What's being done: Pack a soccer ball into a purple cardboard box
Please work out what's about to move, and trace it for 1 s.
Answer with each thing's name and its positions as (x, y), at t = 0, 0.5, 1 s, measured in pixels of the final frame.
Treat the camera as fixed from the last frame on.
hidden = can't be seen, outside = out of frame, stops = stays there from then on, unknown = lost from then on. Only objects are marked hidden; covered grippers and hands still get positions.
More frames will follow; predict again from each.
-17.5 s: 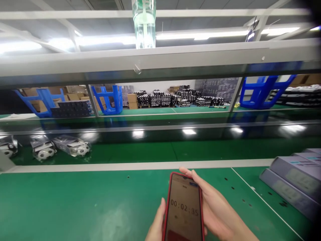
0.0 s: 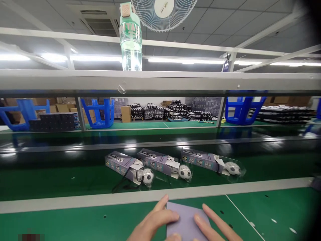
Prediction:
closed purple cardboard box: hidden (261, 208) outside
open purple cardboard box: (159, 161) (159, 161) (166, 163)
small soccer ball in clear packaging: (185, 173) (185, 173) (193, 173)

